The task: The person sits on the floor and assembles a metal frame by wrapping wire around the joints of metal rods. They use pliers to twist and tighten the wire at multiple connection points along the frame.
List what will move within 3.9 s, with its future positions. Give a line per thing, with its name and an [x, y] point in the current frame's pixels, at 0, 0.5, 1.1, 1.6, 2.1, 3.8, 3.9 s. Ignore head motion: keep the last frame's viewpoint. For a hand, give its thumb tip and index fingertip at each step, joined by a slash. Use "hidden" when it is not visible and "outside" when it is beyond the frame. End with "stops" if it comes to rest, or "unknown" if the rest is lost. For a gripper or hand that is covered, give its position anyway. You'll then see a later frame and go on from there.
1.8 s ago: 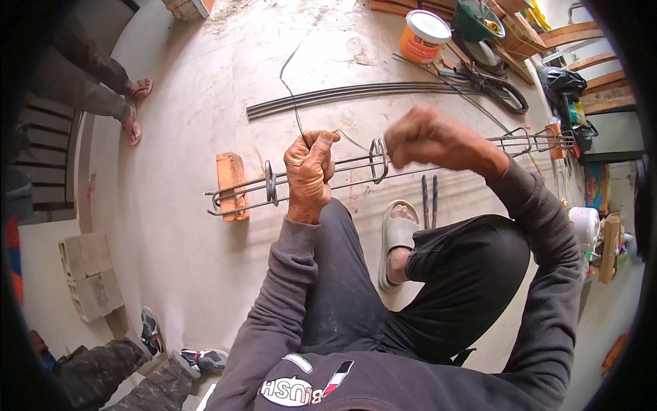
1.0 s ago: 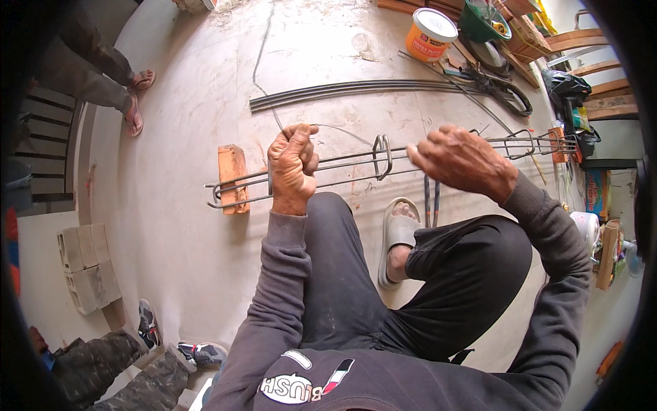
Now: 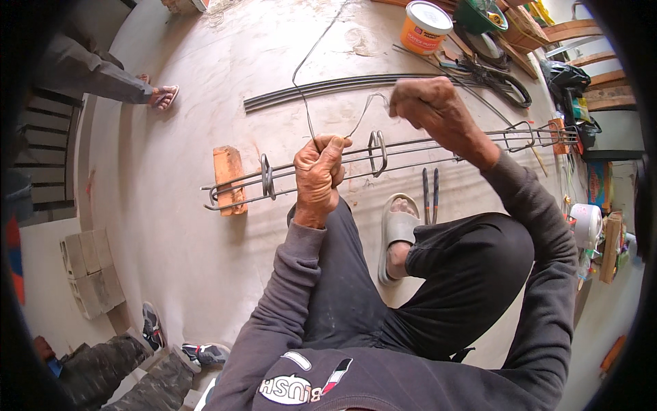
thin tie wire: [318, 139] [349, 138] [377, 142] [352, 147] [348, 150] [424, 183] [422, 181]
left hand: [338, 138]/[346, 142] [371, 137]/[375, 142] [397, 149]/[401, 157] [364, 148]/[369, 154] [366, 153]/[369, 155] [425, 183]/[421, 186] [424, 182]/[420, 186]
right hand: [397, 107]/[396, 114] [387, 107]/[382, 111] [390, 122]/[376, 109] [381, 140]/[367, 133] [368, 157]/[358, 143] [430, 193]/[420, 185] [425, 189]/[415, 183]

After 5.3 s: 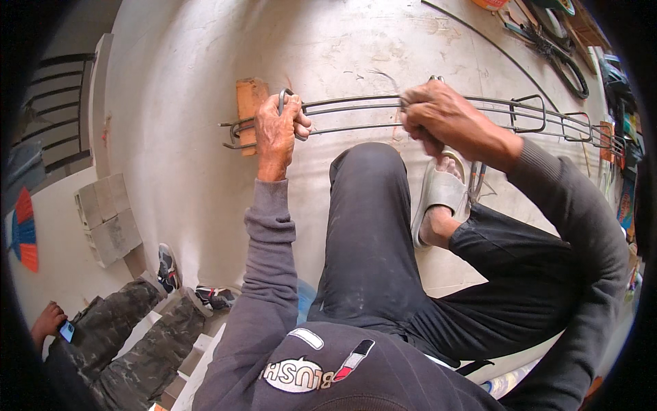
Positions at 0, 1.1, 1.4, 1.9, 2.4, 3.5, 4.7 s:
thin tie wire: [402, 101] [384, 118] [378, 117] [380, 119] [378, 117] [382, 93] [382, 89]
long rebar frame: [431, 111] [431, 111] [431, 111] [423, 108] [418, 106] [418, 107] [412, 109]
left hand: [297, 96]/[299, 106] [280, 106]/[279, 102] [280, 110]/[279, 103] [284, 133]/[282, 129] [286, 127]/[289, 121] [281, 125]/[277, 118] [302, 122]/[286, 121]
right hand: [404, 115]/[414, 127] [384, 129]/[392, 137] [382, 132]/[387, 138] [391, 135]/[403, 140] [390, 131]/[403, 138] [401, 104]/[393, 102] [392, 104]/[395, 104]

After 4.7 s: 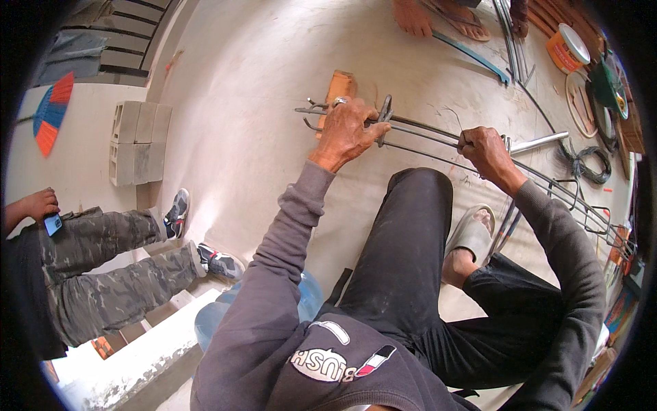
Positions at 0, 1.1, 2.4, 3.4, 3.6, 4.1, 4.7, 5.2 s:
thin tie wire: [461, 132] [432, 158] [447, 164] [401, 147] [403, 147] [391, 140] [386, 141] [393, 147]
left hand: [389, 129]/[373, 123] [376, 118]/[370, 119] [377, 122]/[377, 119] [377, 125]/[373, 120] [378, 125]/[373, 121] [375, 123]/[364, 113] [377, 125]/[366, 111] [376, 125]/[363, 119]
right hand: [465, 147]/[466, 148] [440, 170]/[445, 174] [461, 176]/[459, 174] [406, 160]/[399, 151] [408, 154]/[402, 138] [393, 145]/[386, 134] [385, 141]/[380, 138] [396, 143]/[391, 152]

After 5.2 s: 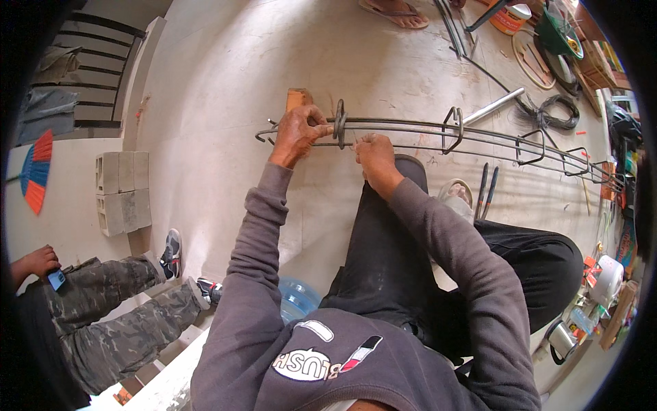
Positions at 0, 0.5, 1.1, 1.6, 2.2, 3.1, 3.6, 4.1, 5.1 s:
thin tie wire: [354, 147] [348, 160] [331, 149] [330, 144] [332, 142] [345, 121] stops
left hand: [332, 131]/[320, 127] [325, 126]/[319, 125] [323, 124]/[308, 121] [330, 123]/[318, 129] [330, 126]/[325, 131] [329, 127]/[329, 126] [336, 128]/[331, 127] [349, 125]/[334, 130] [350, 132]/[335, 129]
right hand: [356, 143]/[354, 152] [344, 167]/[342, 174] [325, 153]/[325, 155] [326, 144]/[329, 144] [326, 146]/[329, 148] [352, 121]/[356, 121] [354, 118]/[359, 117] stops

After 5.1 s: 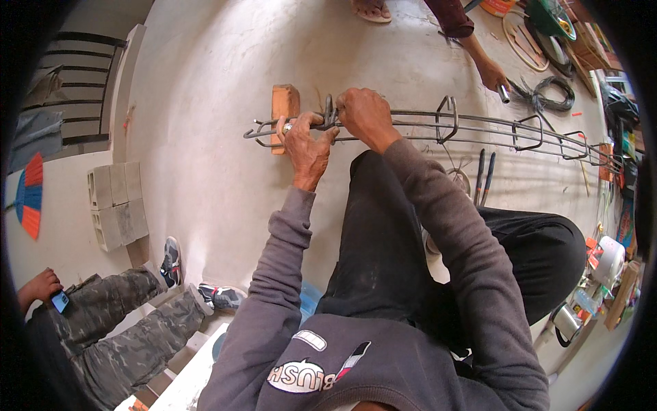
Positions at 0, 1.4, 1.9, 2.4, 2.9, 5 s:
thin tie wire: [338, 111] [397, 91] [396, 89] [405, 93] [371, 107] [335, 114]
right hand: [345, 113]/[349, 110] [358, 92]/[357, 91] [346, 113]/[347, 108] [361, 96]/[358, 94] [354, 154]/[350, 125] [341, 115]/[344, 114]

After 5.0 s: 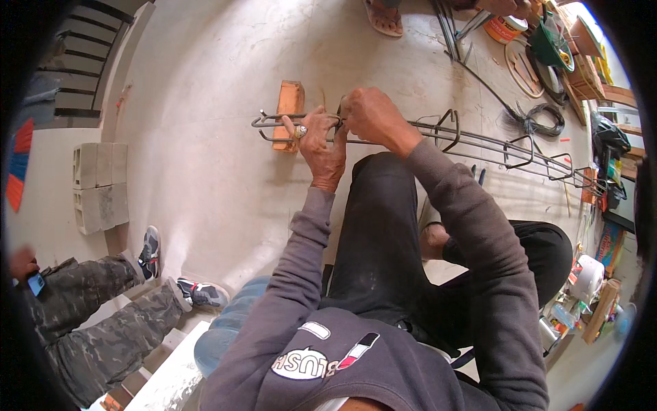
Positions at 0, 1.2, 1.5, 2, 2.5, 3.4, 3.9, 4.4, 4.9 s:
thin tie wire: [344, 115] [331, 107] [343, 105] [341, 118] [329, 113] [393, 126] [390, 131] [407, 129] [407, 129]
left hand: [349, 124]/[341, 124] [353, 127]/[345, 127] [348, 125]/[339, 124] [343, 123]/[335, 123] [341, 123]/[335, 120] [343, 123]/[336, 119] [339, 124]/[330, 120] [330, 122]/[324, 121] [331, 126]/[324, 123]
right hand: [350, 117]/[352, 116] [334, 95]/[337, 93] [348, 93]/[352, 94] [348, 131]/[351, 135] [337, 109]/[336, 104] [355, 118]/[361, 123] [349, 119]/[347, 128] [474, 148]/[467, 156] [464, 212]/[480, 191]

